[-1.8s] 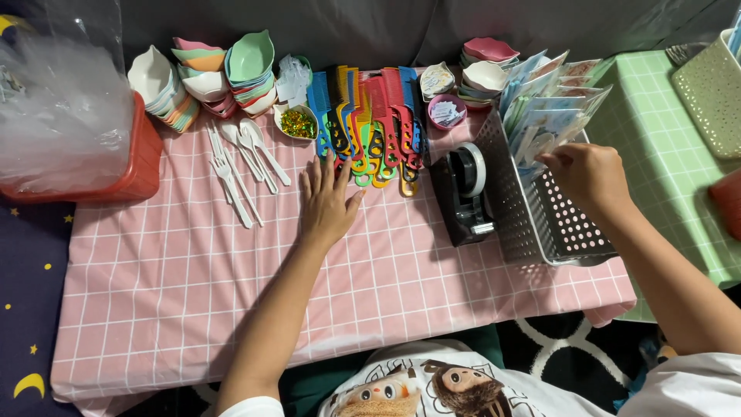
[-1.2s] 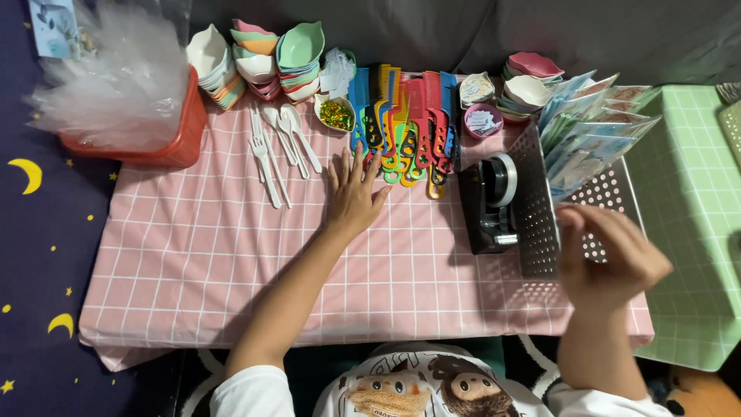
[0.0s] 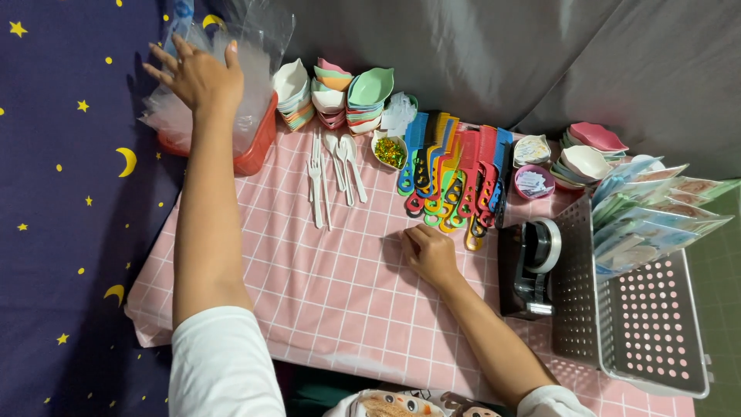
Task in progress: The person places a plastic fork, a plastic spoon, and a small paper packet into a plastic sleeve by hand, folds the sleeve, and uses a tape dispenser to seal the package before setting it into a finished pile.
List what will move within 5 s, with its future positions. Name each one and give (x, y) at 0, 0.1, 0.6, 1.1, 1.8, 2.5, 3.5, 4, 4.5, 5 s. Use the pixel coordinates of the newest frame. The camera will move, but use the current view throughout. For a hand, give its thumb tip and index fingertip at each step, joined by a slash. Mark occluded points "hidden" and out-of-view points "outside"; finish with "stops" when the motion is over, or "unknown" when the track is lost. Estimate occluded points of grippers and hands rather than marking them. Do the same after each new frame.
blue floral paper card: (179, 25) (225, 60) (418, 210) (417, 229) (411, 234) (418, 231) (409, 251) (406, 249) (408, 244) (416, 225)
clear plastic sleeve: hidden hidden hidden hidden (260, 33) (360, 148) (373, 239) (369, 228) (373, 240) (377, 251)
left hand: (230, 46)/(187, 50) (228, 37)/(176, 14) (387, 243)/(390, 237) (373, 186)/(377, 174) (245, 35)/(246, 29) (362, 161)/(358, 149) (374, 205)/(376, 185) (364, 200)/(347, 166) (360, 199)/(340, 168) (383, 218)/(386, 208)
right hand: (403, 235)/(404, 236) (403, 234)/(403, 236) (434, 243)/(414, 208) (413, 224)/(415, 227) (410, 227)/(409, 226) (421, 220)/(418, 229) (400, 240)/(400, 239) (400, 238)/(399, 239) (406, 233)/(400, 232) (412, 230)/(420, 206)

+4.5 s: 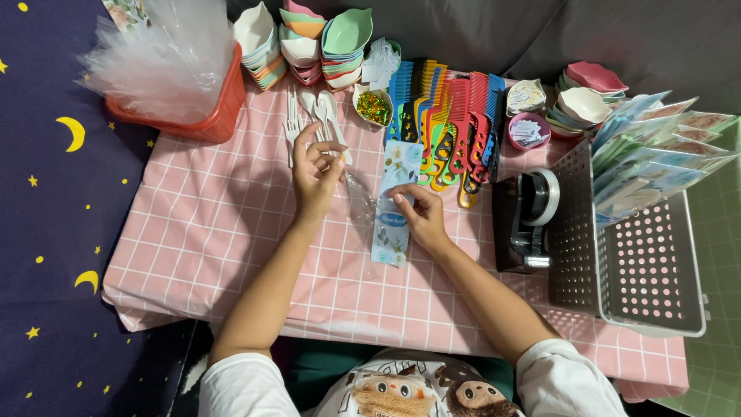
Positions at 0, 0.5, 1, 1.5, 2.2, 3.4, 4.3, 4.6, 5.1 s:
blue floral paper card: (396, 204) (404, 183) (401, 176) (398, 185) (395, 176) (392, 181) (396, 185) (390, 194) (394, 210)
clear plastic sleeve: (358, 203) (363, 214) (363, 230) (357, 232) (357, 234) stops
left hand: (341, 158)/(315, 125) (367, 178)/(370, 167) (380, 181)/(377, 179) (383, 185)/(379, 182) (385, 184)/(377, 187) (388, 179)/(381, 188) (391, 187)/(383, 189) (378, 176)/(375, 178) (388, 186)/(385, 188)
right hand: (392, 192)/(386, 192) (399, 189)/(406, 163) (396, 185)/(454, 138) (394, 187)/(449, 142) (395, 186)/(405, 164) (405, 179)/(399, 184) (403, 182)/(400, 189) (396, 190)/(394, 183) (403, 183)/(402, 183)

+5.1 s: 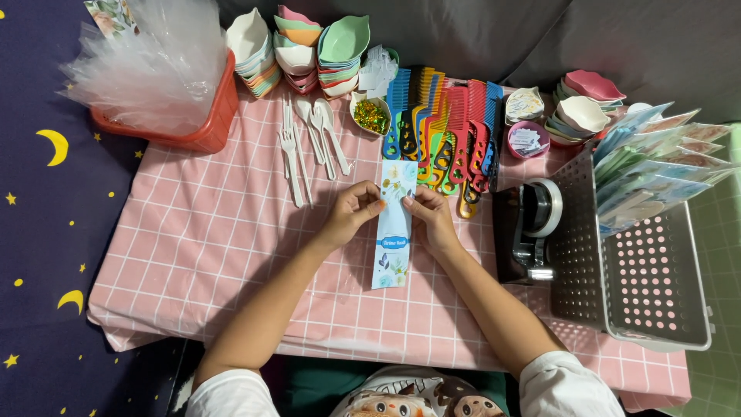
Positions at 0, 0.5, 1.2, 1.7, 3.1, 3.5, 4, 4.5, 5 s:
blue floral paper card: (394, 224) (388, 238) (396, 193) (387, 157) (396, 175) (392, 189) (430, 174) (412, 184) (414, 186)
clear plastic sleeve: (351, 257) (351, 257) (351, 257) (351, 257) (351, 257) (351, 257) (351, 257) (355, 246) (365, 221)
left hand: (388, 200)/(385, 201) (371, 184)/(374, 189) (380, 189)/(374, 171) (379, 191)/(376, 185) (388, 198)/(383, 196) (383, 194)/(378, 198) (355, 183)/(346, 166) (356, 215)/(353, 175) (378, 205)/(384, 184)
right hand: (403, 195)/(402, 195) (384, 211)/(387, 211) (408, 193)/(402, 193) (390, 200)/(390, 192) (400, 196)/(397, 202) (398, 197)/(395, 210) (437, 178)/(433, 180) (422, 186)/(414, 185) (420, 192)/(409, 192)

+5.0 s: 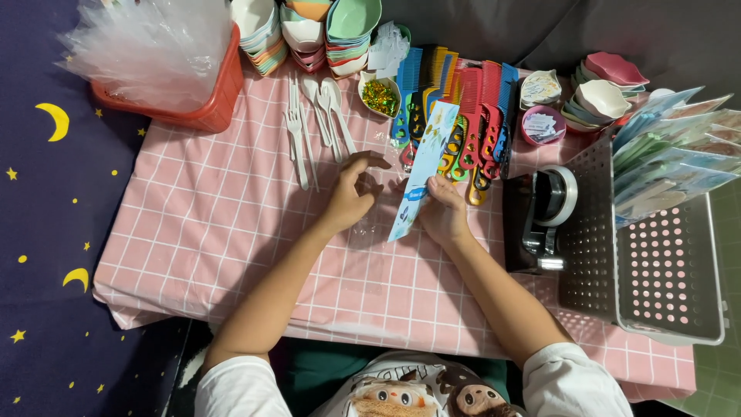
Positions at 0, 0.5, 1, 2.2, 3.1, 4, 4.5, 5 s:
blue floral paper card: (424, 171) (415, 177) (417, 177) (494, 143) (476, 146) (468, 147) (443, 153) (432, 160)
clear plastic sleeve: (373, 206) (396, 242) (390, 238) (377, 260) (375, 252) stops
left hand: (386, 190)/(392, 169) (377, 170)/(358, 137) (384, 173)/(361, 142) (403, 198)/(397, 169) (397, 187)/(395, 169) (385, 176)/(390, 177) (389, 179)/(393, 172) (399, 187)/(398, 167)
right hand: (429, 178)/(418, 177) (422, 183)/(412, 189) (424, 182)/(414, 188) (458, 162)/(469, 157) (447, 170)/(456, 162) (439, 171)/(447, 163) (421, 183)/(430, 179) (433, 171)/(428, 178)

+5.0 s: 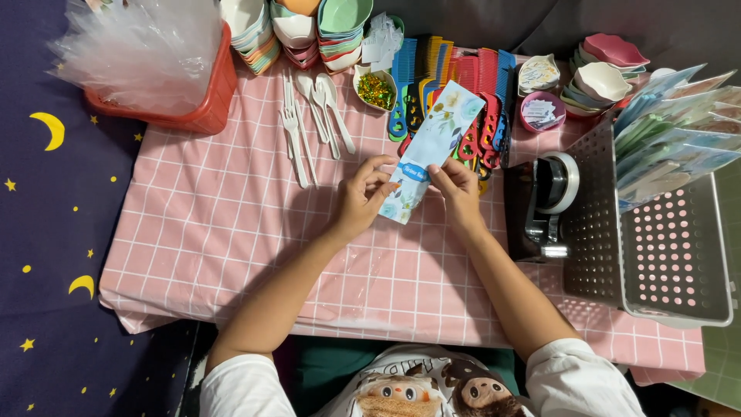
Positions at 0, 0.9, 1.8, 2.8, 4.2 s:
blue floral paper card: (428, 152) (405, 188) (384, 179) (307, 142) (357, 166)
clear plastic sleeve: (370, 246) (373, 243) (376, 242) (317, 199) (356, 216)
white plastic spoon: (335, 111) (335, 111) (335, 111) (335, 111) (409, 81)
left hand: (395, 181)/(394, 161) (394, 178)/(394, 163) (379, 165)/(374, 169) (295, 128)/(296, 135) (350, 150)/(350, 154)
right hand: (430, 163)/(425, 170) (427, 166)/(429, 169) (408, 180)/(409, 155) (374, 179)/(366, 167) (395, 88)/(397, 83)

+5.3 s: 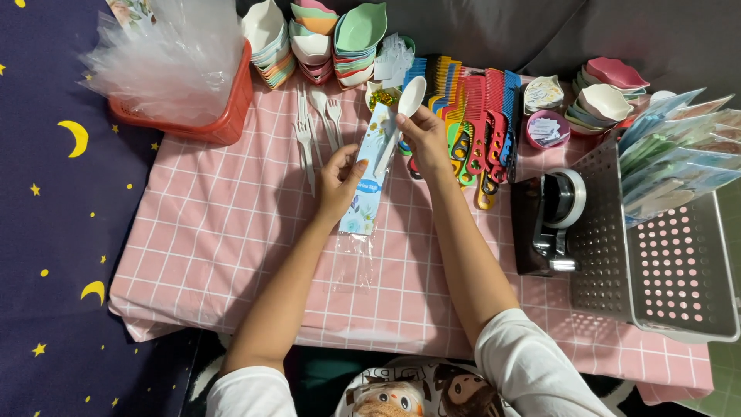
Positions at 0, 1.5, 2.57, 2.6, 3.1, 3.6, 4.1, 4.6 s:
blue floral paper card: (370, 170) (385, 152) (378, 149) (378, 149) (266, 100) (281, 106) (340, 121) (387, 147)
clear plastic sleeve: (360, 220) (359, 198) (360, 194) (361, 194) (287, 157) (300, 162) (344, 171) (380, 189)
white plastic spoon: (399, 124) (415, 128) (390, 140) (389, 141) (277, 96) (288, 105) (344, 118) (393, 153)
white plastic fork: (338, 127) (338, 127) (338, 127) (338, 127) (338, 127) (349, 131) (410, 89) (478, 68)
left hand: (364, 159)/(360, 148) (368, 191)/(381, 151) (365, 180)/(376, 145) (364, 178)/(375, 146) (275, 140)/(265, 113) (289, 140)/(271, 111) (340, 156)/(304, 110) (380, 181)/(370, 141)
right hand: (396, 116)/(398, 106) (435, 96)/(447, 84) (409, 103)/(411, 91) (406, 103)/(408, 92) (374, 120)/(372, 106) (356, 157)/(354, 148) (414, 98)/(402, 102) (467, 70)/(473, 67)

